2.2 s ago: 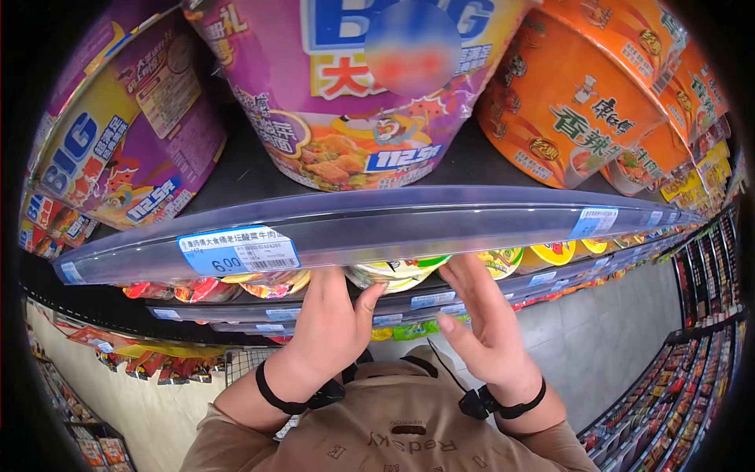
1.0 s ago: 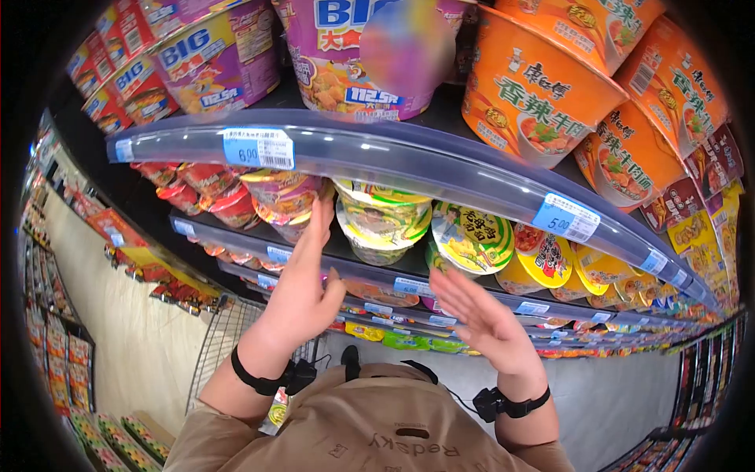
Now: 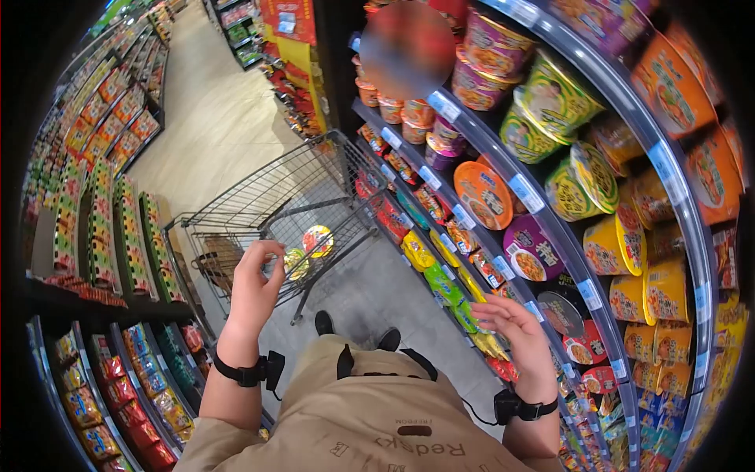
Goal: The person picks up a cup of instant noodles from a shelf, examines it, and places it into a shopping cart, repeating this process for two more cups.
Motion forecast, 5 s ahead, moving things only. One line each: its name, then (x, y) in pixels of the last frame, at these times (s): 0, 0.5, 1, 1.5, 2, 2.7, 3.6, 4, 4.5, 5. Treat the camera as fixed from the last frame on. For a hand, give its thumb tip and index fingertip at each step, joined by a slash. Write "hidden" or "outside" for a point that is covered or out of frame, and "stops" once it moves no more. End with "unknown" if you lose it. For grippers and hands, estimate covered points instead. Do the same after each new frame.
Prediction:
yellow noodle cup with red print: (317, 241) (317, 241) (317, 241) (317, 241) (316, 240) (317, 242) (222, 239) (238, 259) (356, 282) (587, 283)
left hand: (280, 261)/(280, 255) (201, 280)/(201, 278) (184, 284)/(183, 282) (226, 256)/(225, 254) (297, 244)/(298, 243) (296, 248)/(301, 249) (206, 250)/(201, 226) (211, 257)/(216, 225) (318, 310)/(331, 220) (570, 329)/(583, 224)

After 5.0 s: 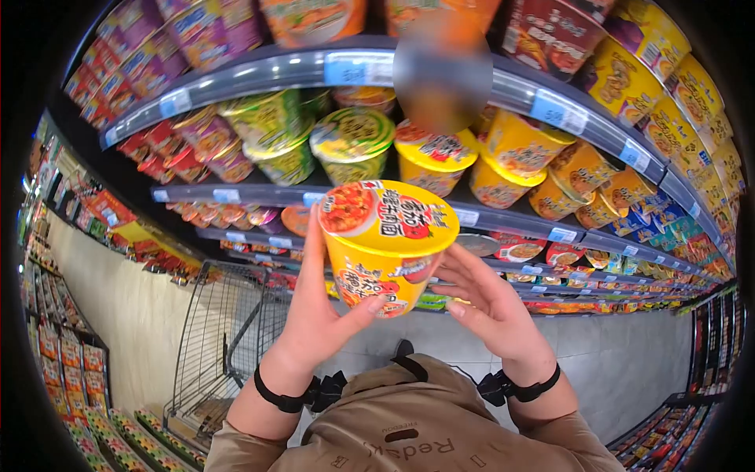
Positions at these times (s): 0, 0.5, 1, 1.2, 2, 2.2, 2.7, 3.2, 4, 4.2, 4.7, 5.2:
yellow noodle cup with red print: (385, 242) (430, 157) (441, 133) (444, 136) (440, 128) stops
left hand: (385, 302)/(320, 211) (433, 219)/(367, 130) (438, 162)/(403, 95) (440, 162)/(410, 102) (425, 166)/(380, 98) (371, 212)/(350, 159) (217, 339)/(213, 335) outside outside (185, 468)/(178, 466) (221, 389)/(219, 390) (265, 385)/(267, 391)
right hand: (448, 308)/(445, 240) (483, 248)/(486, 170) (471, 195)/(486, 137) (474, 190)/(491, 136) (522, 255)/(517, 207) (500, 265)/(487, 230) (407, 295)/(384, 282) (229, 418)/(219, 411) (192, 432)/(189, 430) (186, 414)/(186, 413) (237, 366)/(242, 367) (263, 372)/(271, 369)

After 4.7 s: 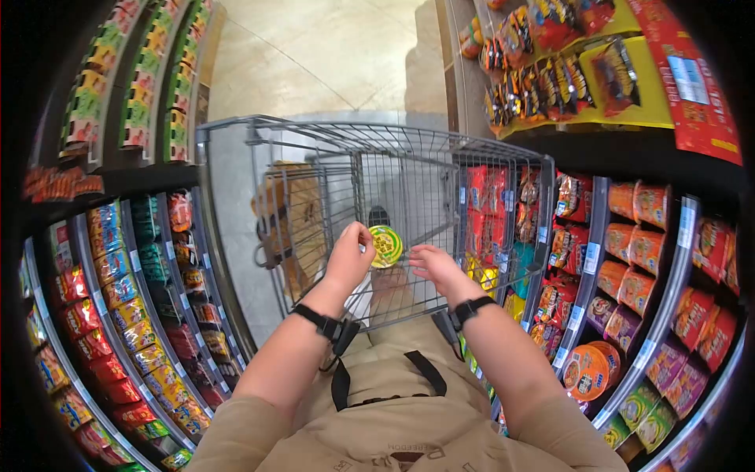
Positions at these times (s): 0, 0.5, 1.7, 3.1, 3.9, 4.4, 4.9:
green and yellow noodle cup: (382, 245) (380, 246) (375, 421) outside outside (614, 469) (619, 458)
left hand: (372, 244)/(367, 237) (372, 251)/(356, 244) (319, 439)/(345, 398) outside/(552, 469) outside/(623, 463) outside/(638, 444) (607, 454)/(632, 439)
right hand: (416, 252)/(411, 248) (394, 251)/(395, 249) (430, 423)/(403, 434) outside outside outside/(610, 468) outside/(610, 468)

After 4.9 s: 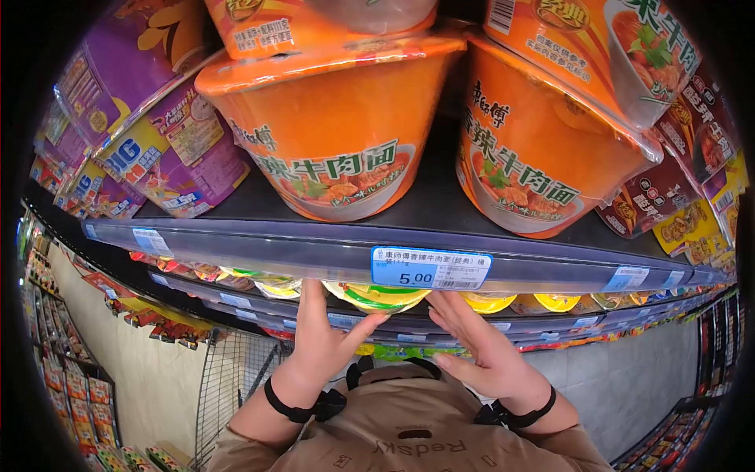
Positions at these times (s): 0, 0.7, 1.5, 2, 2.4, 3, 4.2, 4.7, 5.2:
green and yellow noodle cup: (271, 281) (271, 281) (271, 281) (271, 281) (271, 281) (260, 274) (257, 301) (311, 393) (357, 448)
green and yellow noodle cup: (377, 293) (377, 275) stops
left hand: (381, 318)/(336, 268) (345, 376)/(327, 347) (307, 436)/(325, 441) (280, 411)/(300, 429) (250, 342)/(247, 326) (242, 300)/(246, 256) (243, 339)/(230, 282) (299, 418)/(275, 377) outside/(313, 445)
right hand: (436, 360)/(444, 279) (498, 395)/(476, 368) (492, 418)/(472, 407) (466, 404)/(446, 393) (392, 392)/(366, 363) (312, 373)/(299, 302) (330, 420)/(297, 361) (417, 461)/(380, 421) (439, 456)/(402, 415)

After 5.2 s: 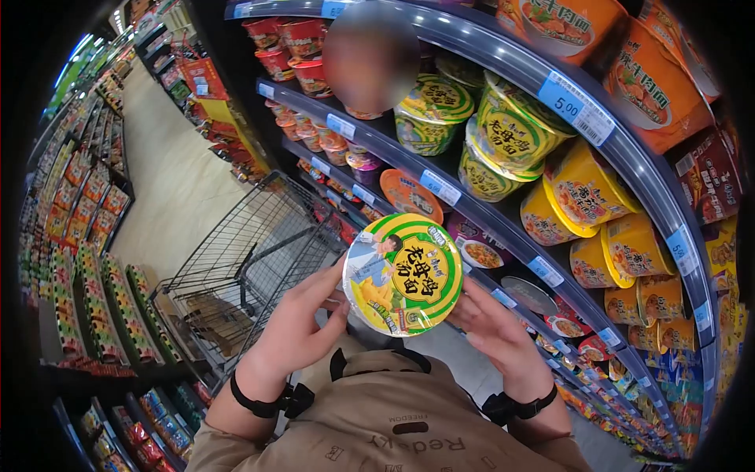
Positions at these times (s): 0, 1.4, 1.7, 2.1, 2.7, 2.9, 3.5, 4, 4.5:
green and yellow noodle cup: (402, 275) (179, 322) (202, 310) (236, 303) (269, 306) stops
left hand: (340, 310)/(350, 257) (169, 343)/(172, 338) (194, 327)/(197, 327) (235, 321)/(239, 323) (268, 315)/(275, 317) (271, 319)/(277, 321) (266, 315)/(272, 318) (221, 300)/(226, 297) (200, 331)/(203, 327)
right hand: (468, 343)/(458, 275) (185, 321)/(190, 305) (200, 298)/(208, 297) (230, 283)/(232, 286) (265, 292)/(267, 292) (266, 290)/(267, 291) (271, 291)/(272, 291) (263, 272)/(263, 269) (306, 301)/(309, 288)

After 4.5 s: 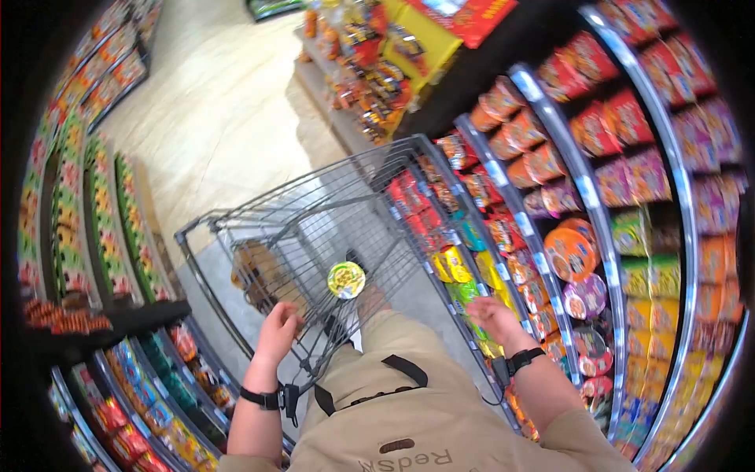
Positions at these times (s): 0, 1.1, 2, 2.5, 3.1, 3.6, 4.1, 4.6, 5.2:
green and yellow noodle cup: (665, 277) (665, 277) (665, 277) (665, 284) (661, 278) (601, 278) (400, 336) (341, 310) (341, 275)
left hand: (295, 317)/(297, 309) (474, 263)/(481, 253) (660, 274)/(668, 248) (659, 283)/(664, 253) (648, 297)/(664, 263) (574, 324)/(585, 288) (361, 389)/(372, 379) (324, 347)/(334, 343) (342, 304)/(347, 303)
right hand: (483, 316)/(475, 299) (602, 334)/(603, 321) (653, 326)/(669, 302) (654, 329)/(668, 301) (652, 335)/(660, 297) (614, 325)/(612, 270) (457, 360)/(433, 300) (383, 314)/(361, 287) (356, 267)/(348, 268)

